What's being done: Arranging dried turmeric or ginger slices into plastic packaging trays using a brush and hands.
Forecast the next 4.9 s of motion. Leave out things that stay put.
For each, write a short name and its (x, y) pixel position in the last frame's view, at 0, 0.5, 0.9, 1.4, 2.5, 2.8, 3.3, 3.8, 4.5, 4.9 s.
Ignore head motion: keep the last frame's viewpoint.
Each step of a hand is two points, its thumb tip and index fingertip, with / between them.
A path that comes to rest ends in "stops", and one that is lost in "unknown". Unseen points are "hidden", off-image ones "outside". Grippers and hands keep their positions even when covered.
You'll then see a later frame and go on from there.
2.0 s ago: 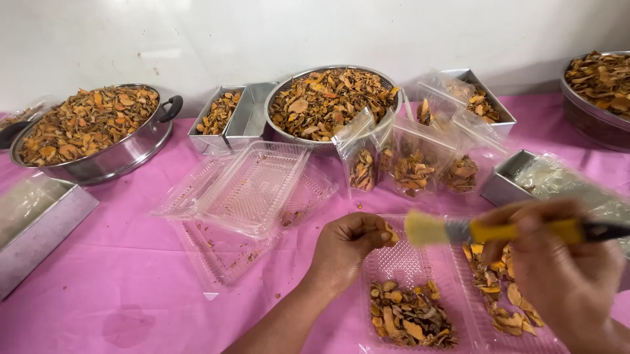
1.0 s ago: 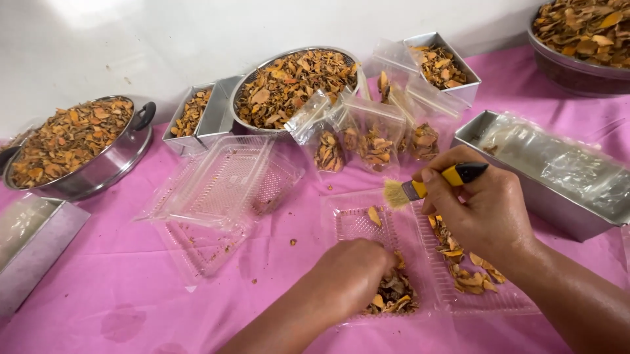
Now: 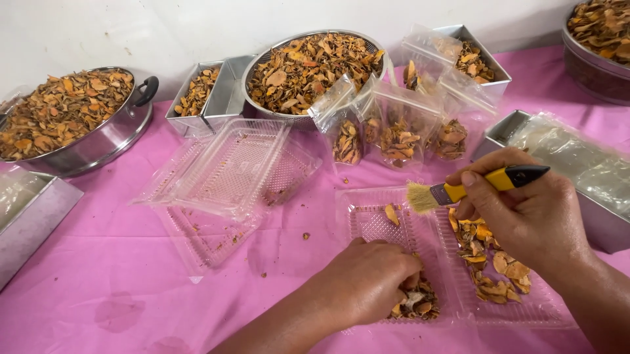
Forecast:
yellow-handled paintbrush: (472, 187) (480, 186) (459, 209) (478, 163) (480, 171) (484, 172) (479, 172) (456, 211) (479, 171) (485, 169)
dark gray-brown dried slice: (413, 297) (394, 262) (367, 213) (378, 197) (377, 213) (376, 217) (376, 217) hidden hidden hidden
left hand: (389, 288)/(401, 295) (391, 268)/(395, 260) (363, 204)/(365, 203) (367, 193)/(374, 186) (371, 236)/(392, 213) (347, 271)/(357, 283) (346, 272)/(356, 280) (362, 193)/(366, 188) (362, 214)/(366, 208) (386, 272)/(397, 269)
right hand: (466, 175)/(464, 184) (477, 171)/(476, 180) (464, 197)/(453, 200) (501, 157)/(493, 154) (486, 150)/(490, 158) (490, 151)/(492, 160) (489, 152)/(491, 160) (464, 202)/(451, 203) (491, 153)/(492, 157) (494, 149)/(492, 159)

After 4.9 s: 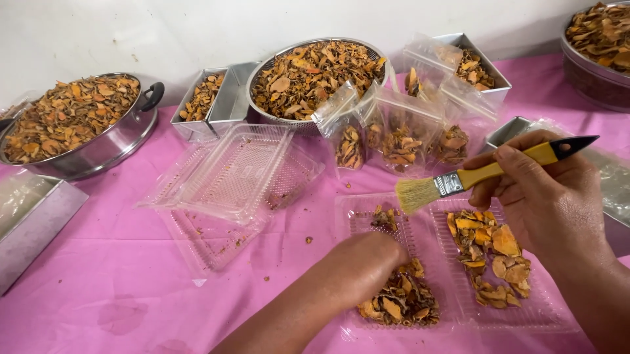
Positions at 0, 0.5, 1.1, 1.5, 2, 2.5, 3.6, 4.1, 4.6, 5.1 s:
yellow-handled paintbrush: (490, 171) (495, 171) (465, 192) (476, 186) (479, 186) (465, 190) (482, 181) (465, 190) (465, 190) (466, 198)
small turmeric chip: hidden hidden hidden hidden hidden hidden hidden (377, 196) (370, 209) hidden
left hand: (393, 274)/(403, 271) (376, 264)/(389, 271) (365, 207)/(370, 206) (382, 262)/(389, 270) (384, 265)/(381, 281) (382, 220)/(381, 205) (393, 264)/(401, 269) (373, 201)/(375, 194) (366, 205)/(370, 206) (409, 275)/(414, 274)
right hand: (499, 152)/(497, 161) (504, 150)/(504, 158) (465, 169)/(457, 187) (478, 168)/(478, 178) (480, 166)/(481, 176) (478, 176)/(475, 177) (484, 166)/(486, 172) (472, 179)/(466, 182) (465, 185)/(464, 186) (463, 194)/(460, 192)

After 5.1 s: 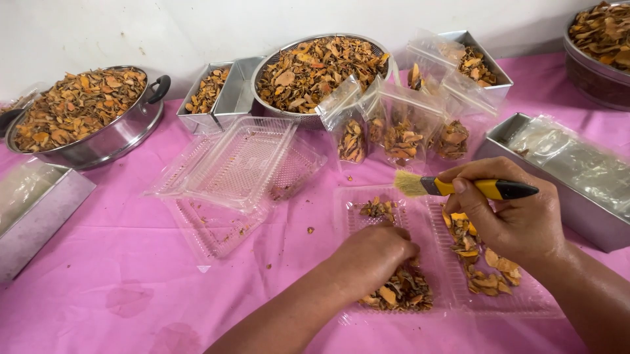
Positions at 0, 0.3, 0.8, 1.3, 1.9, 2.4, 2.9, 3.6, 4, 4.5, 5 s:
yellow-handled paintbrush: (463, 187) (460, 189) (454, 205) (466, 195) (469, 196) (479, 192) (488, 200) (473, 178) (476, 179) (480, 177) (481, 178)
bright orange turmeric slice: hidden hidden hidden hidden hidden hidden (378, 198) (371, 196) (370, 204) (368, 213) (366, 222)
left hand: (406, 265)/(411, 264) (399, 267)/(399, 272) (374, 189)/(377, 190) (387, 246)/(400, 241) (432, 318)/(428, 313) (406, 262)/(410, 264) (378, 200)/(382, 203) (366, 199)/(366, 191) (366, 221)/(366, 220) (391, 249)/(406, 251) (383, 291)/(389, 303)
right hand: (459, 183)/(456, 182) (455, 189)/(454, 184) (452, 200)/(448, 197) (462, 186)/(459, 187) (463, 186)/(463, 189) (475, 182)/(471, 185) (500, 191)/(489, 192) (477, 158)/(474, 172) (479, 155)/(482, 172) stops

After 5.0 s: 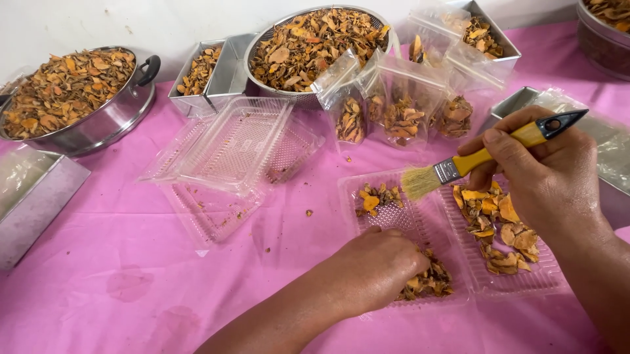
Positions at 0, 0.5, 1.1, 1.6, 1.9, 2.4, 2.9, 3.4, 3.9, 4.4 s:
yellow-handled paintbrush: (489, 154) (475, 155) (474, 157) (483, 151) (486, 150) (492, 147) (486, 166) (455, 173) (472, 166) (502, 145)
curled brown turmeric slice: hidden hidden hidden hidden hidden (391, 194) (385, 179) (365, 149) (369, 150) hidden
left hand: (386, 272)/(392, 283) (380, 186)/(378, 161) (370, 183)/(377, 178) (387, 246)/(389, 257) (403, 240)/(403, 251) (391, 203)/(391, 196) (384, 186)/(384, 180) (367, 163)/(365, 156) (372, 163)/(369, 155) (374, 213)/(381, 209)
right hand: (488, 130)/(493, 144) (482, 149)/(478, 151) (482, 134)/(482, 146) (487, 132)/(492, 140) (490, 130)/(494, 139) (496, 134)/(498, 143) (494, 165)/(480, 162) (474, 150)/(471, 156) (487, 151)/(485, 166) (503, 126)/(507, 134)

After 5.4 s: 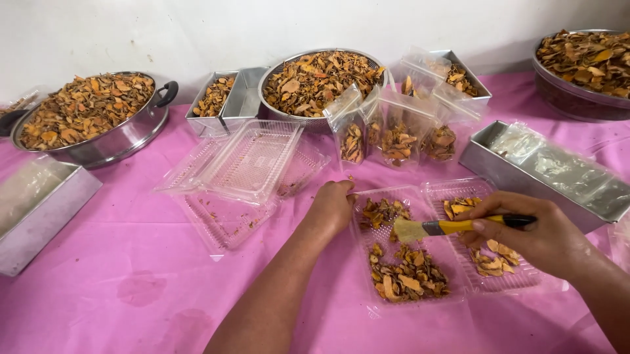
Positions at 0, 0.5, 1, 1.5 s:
yellow-handled paintbrush: (463, 226) (439, 211) (443, 212) (457, 247)
left hand: (354, 194)/(357, 191) (353, 194)/(361, 202) (352, 193)/(359, 202) (355, 194)/(359, 208)
right hand: (475, 228)/(466, 221) (450, 218)/(443, 209) (451, 220)/(444, 210) (463, 255)/(452, 249)

